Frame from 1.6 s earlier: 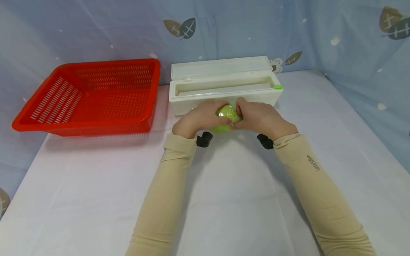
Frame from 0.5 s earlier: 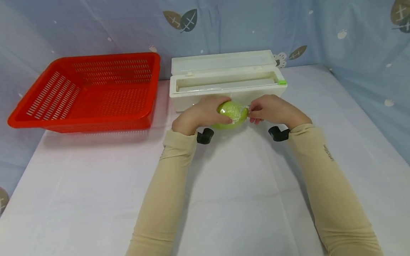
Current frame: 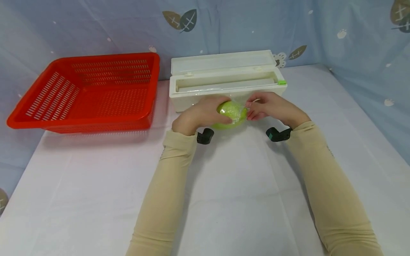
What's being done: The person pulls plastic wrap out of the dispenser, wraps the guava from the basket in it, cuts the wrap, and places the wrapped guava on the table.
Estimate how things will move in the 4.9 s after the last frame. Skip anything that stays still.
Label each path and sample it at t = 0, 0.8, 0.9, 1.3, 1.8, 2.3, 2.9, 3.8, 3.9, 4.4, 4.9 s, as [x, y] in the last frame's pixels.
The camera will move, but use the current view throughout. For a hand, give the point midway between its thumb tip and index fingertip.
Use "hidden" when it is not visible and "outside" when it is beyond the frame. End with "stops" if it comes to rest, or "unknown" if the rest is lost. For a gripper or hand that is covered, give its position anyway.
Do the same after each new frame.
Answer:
right hand: [246, 105] [245, 107] [244, 108] [249, 116] [249, 117] [246, 114] [246, 109] [245, 112] [245, 112] [245, 115] [242, 107]

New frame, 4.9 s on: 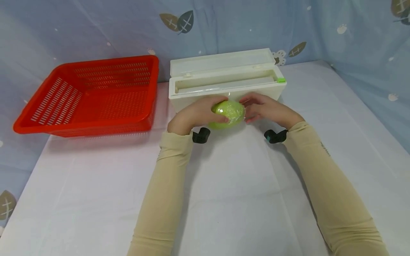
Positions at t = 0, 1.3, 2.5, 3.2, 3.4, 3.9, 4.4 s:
left hand: [227, 109] [196, 114] [198, 113] [216, 117] [217, 119] [214, 103] [220, 107]
right hand: [241, 106] [230, 113] [234, 115] [230, 111] [227, 103] [228, 100] [232, 98]

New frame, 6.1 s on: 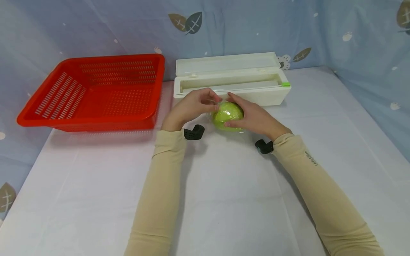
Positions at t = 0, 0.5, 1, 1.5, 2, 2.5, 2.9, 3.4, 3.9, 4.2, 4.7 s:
left hand: [217, 105] [214, 99] [218, 101] [214, 89] [208, 102] [216, 106] [211, 104] [218, 109] [215, 101] [216, 103] [222, 105]

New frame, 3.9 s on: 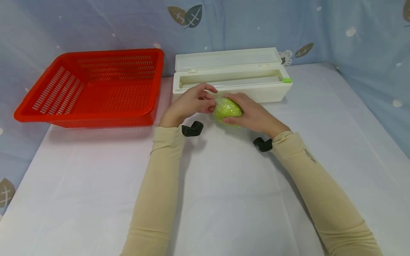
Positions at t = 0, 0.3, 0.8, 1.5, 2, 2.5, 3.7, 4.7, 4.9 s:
green guava in plastic wrap: [229, 110] [229, 111] [230, 111] [230, 110] [230, 111] [229, 110] [226, 112] [230, 118] [230, 118]
left hand: [214, 97] [216, 100] [221, 101] [225, 101] [225, 104] [224, 107] [222, 111] [228, 111] [228, 113]
right hand: [221, 108] [221, 108] [221, 109] [224, 115] [226, 117] [225, 106] [222, 114] [241, 112] [242, 118]

